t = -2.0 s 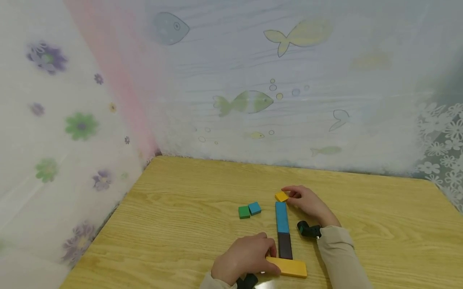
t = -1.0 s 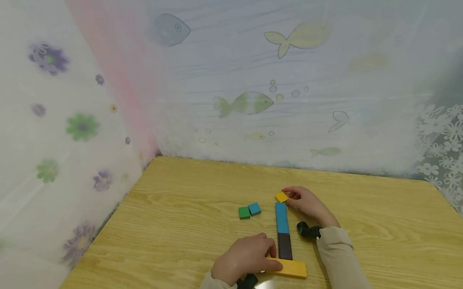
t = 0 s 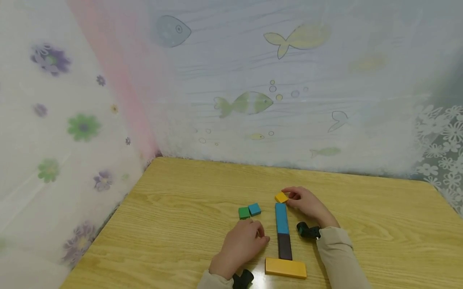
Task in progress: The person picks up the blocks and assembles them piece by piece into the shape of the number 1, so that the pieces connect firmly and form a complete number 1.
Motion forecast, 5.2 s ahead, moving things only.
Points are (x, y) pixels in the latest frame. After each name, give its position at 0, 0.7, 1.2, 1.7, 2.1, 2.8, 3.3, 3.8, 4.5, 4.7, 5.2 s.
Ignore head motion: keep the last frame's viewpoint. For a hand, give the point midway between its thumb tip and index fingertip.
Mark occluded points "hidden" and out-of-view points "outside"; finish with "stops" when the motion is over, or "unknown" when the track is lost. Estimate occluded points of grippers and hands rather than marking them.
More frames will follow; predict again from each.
small blue square block: (255, 210) (255, 210) (255, 210) (258, 212) (259, 213) (264, 199) (267, 198) (269, 199) (272, 199) stops
left hand: (264, 240) (257, 219) (256, 214) (254, 214) (252, 216) (261, 199) (263, 198) (265, 199) (269, 199) stops

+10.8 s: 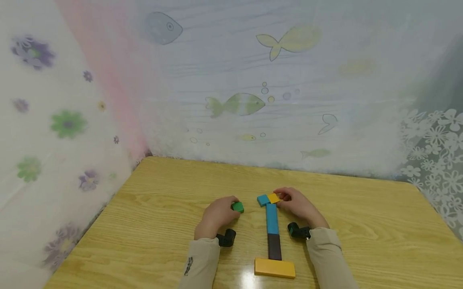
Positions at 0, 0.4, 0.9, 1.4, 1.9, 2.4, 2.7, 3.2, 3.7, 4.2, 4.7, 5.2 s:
small green square block: (238, 207) (238, 207) (239, 208) (243, 208) (244, 207) (247, 206) (250, 206) (251, 206) (254, 206) stops
left hand: (237, 207) (237, 207) (237, 207) (238, 207) (240, 207) (242, 207) (246, 207) (248, 207) (249, 205) stops

